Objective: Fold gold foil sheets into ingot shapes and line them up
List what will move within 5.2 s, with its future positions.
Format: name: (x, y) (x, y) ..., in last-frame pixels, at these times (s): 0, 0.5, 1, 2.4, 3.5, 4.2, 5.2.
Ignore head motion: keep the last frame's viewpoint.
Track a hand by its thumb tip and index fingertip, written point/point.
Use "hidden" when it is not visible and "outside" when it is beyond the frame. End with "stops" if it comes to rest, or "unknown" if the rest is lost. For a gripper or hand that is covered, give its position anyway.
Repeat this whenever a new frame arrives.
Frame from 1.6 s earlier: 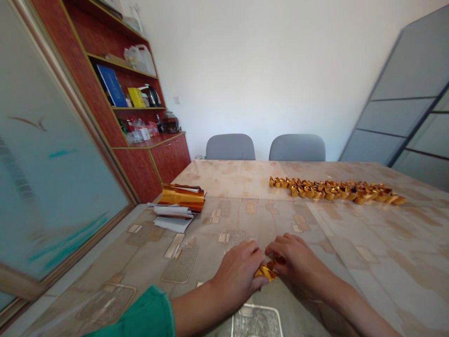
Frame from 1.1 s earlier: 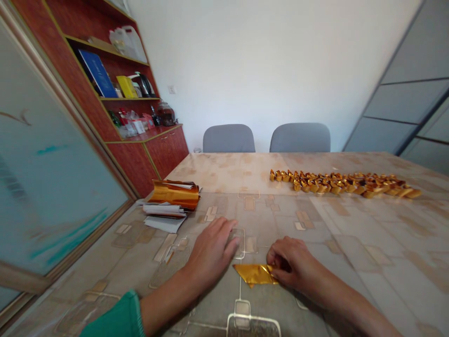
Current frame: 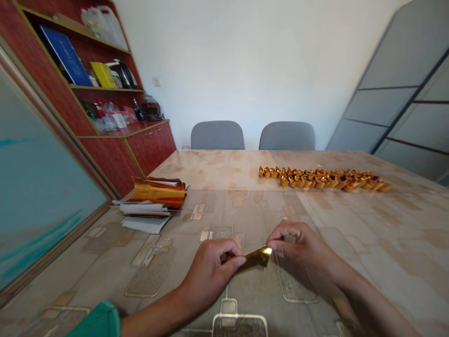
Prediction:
folded gold foil sheet: (255, 256) (252, 246) (256, 259) (243, 239) (245, 243) (241, 235) (244, 241)
left hand: (246, 258)/(242, 271) (251, 244)/(246, 252) (259, 257)/(250, 263) (242, 234)/(238, 238) (251, 242)/(249, 242) (249, 241)/(249, 238) (254, 249)/(258, 251)
right hand: (266, 243)/(267, 250) (251, 240)/(254, 242) (255, 240)/(261, 251) (261, 242)/(255, 236) (255, 267)/(248, 261) (249, 243)/(255, 252) (246, 254)/(256, 261)

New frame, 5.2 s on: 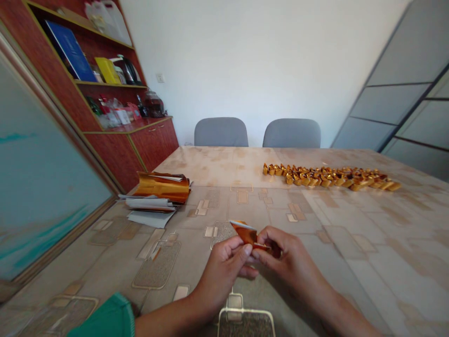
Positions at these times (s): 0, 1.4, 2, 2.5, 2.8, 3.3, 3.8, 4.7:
folded gold foil sheet: (249, 237) (244, 232) (240, 226) (246, 231) stops
left hand: (260, 245)/(263, 248) (252, 238)/(248, 237) (247, 232)/(245, 230) (252, 237)/(246, 235) (254, 240)/(248, 235) (255, 244)/(252, 236) (256, 245)/(252, 237) (252, 238)/(246, 231)
right hand: (251, 250)/(261, 257) (250, 248)/(257, 253) (253, 247)/(259, 237) (250, 249)/(254, 249) (250, 253)/(254, 247) (253, 254)/(254, 259) (253, 254)/(253, 256) (248, 246)/(259, 253)

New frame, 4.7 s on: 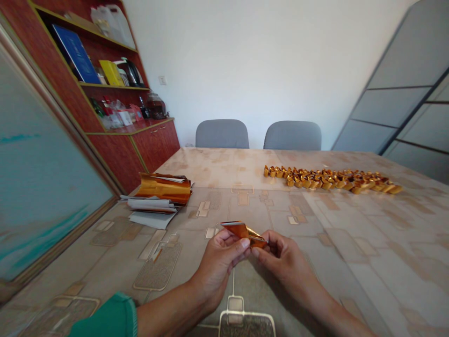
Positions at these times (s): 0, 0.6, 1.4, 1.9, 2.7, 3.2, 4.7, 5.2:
folded gold foil sheet: (246, 234) (245, 231) (243, 232) (249, 238) (261, 240) (260, 265) (252, 244) (253, 238)
left hand: (253, 240)/(247, 233) (253, 238)/(246, 233) (250, 238)/(244, 230) (252, 242)/(242, 225) (258, 245)/(257, 241) (258, 250)/(249, 255) (257, 242)/(243, 242) (257, 241)/(246, 242)
right hand: (249, 248)/(260, 255) (256, 240)/(263, 255) (255, 246)/(263, 252) (268, 247)/(261, 240) (262, 243)/(266, 252) (263, 239)/(264, 253) (257, 267)/(251, 268) (257, 247)/(264, 253)

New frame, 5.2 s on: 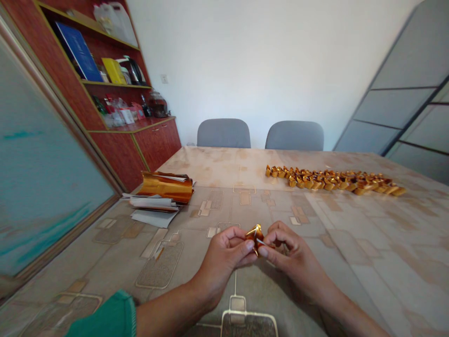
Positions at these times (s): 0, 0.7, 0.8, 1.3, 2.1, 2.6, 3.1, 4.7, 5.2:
left hand: (259, 242)/(248, 242) (263, 246)/(256, 249) (264, 247)/(255, 250) (261, 246)/(252, 247) (258, 243)/(248, 245) (259, 243)/(248, 244) (260, 243)/(250, 243) (259, 242)/(248, 246) (258, 242)/(247, 245)

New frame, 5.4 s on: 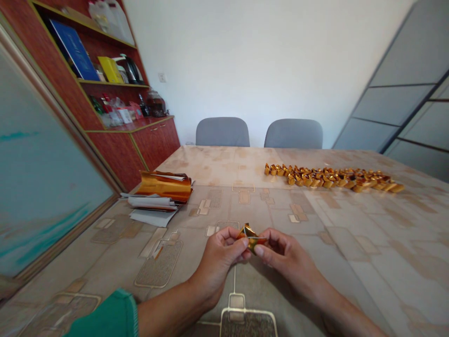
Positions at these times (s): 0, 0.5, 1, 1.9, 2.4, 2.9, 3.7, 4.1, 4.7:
folded gold foil sheet: (250, 237) (255, 235) (258, 239) (253, 237) (252, 236) (259, 237) (261, 244) (258, 250) (263, 244)
left hand: (255, 238)/(244, 242) (255, 236)/(247, 237) (261, 244)/(249, 247) (254, 238)/(244, 243) (251, 235)/(243, 240) (252, 234)/(247, 236) (258, 247)/(253, 251) (260, 250)/(255, 254) (253, 244)/(250, 253)
right hand: (256, 244)/(258, 253) (261, 238)/(267, 251) (256, 245)/(261, 252) (259, 241)/(263, 256) (262, 238)/(267, 252) (258, 242)/(263, 250) (258, 246)/(259, 248) (259, 246)/(260, 251) (257, 245)/(263, 252)

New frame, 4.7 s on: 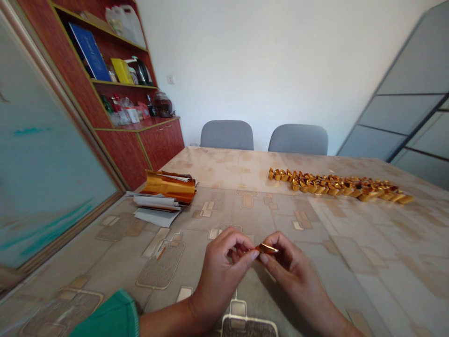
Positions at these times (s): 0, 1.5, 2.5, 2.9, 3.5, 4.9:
folded gold foil sheet: (267, 250) (267, 265) (267, 271) (263, 268) (262, 271) (266, 237)
left hand: (256, 250)/(254, 258) (263, 260)/(266, 266) (261, 259)/(260, 252) (261, 260)/(257, 253) (265, 259)/(254, 256) (255, 246)/(258, 242)
right hand: (261, 251)/(266, 258) (271, 250)/(270, 270) (273, 264)/(266, 261) (268, 259)/(263, 267) (266, 259)/(260, 267) (275, 248)/(267, 242)

